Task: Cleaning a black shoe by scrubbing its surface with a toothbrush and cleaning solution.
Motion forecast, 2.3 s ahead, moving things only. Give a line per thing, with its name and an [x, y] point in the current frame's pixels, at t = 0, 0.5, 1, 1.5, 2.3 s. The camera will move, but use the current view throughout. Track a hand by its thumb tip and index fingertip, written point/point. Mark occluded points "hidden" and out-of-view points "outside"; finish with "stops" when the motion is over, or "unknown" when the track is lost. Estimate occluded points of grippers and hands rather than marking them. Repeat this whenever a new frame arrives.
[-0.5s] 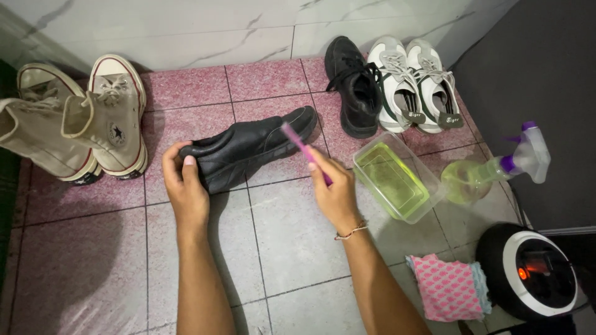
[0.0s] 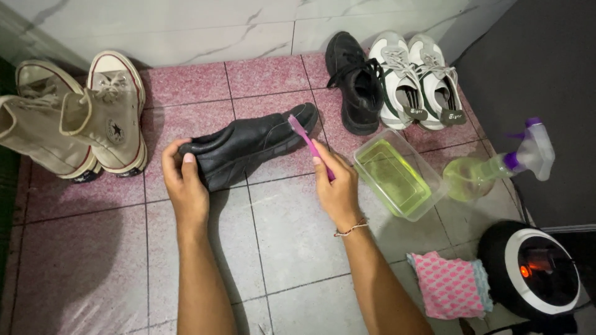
pink toothbrush: [311, 147] [300, 148] [290, 157] [277, 163] [291, 150]
left hand: [186, 155]/[184, 139] [200, 154]/[184, 143] [189, 154]/[184, 141] [189, 155]/[184, 141] [201, 162]/[197, 169]
right hand: [318, 159]/[313, 142] [311, 163]/[305, 148] [302, 173]/[292, 157] [296, 178]/[283, 163] [305, 168]/[296, 148]

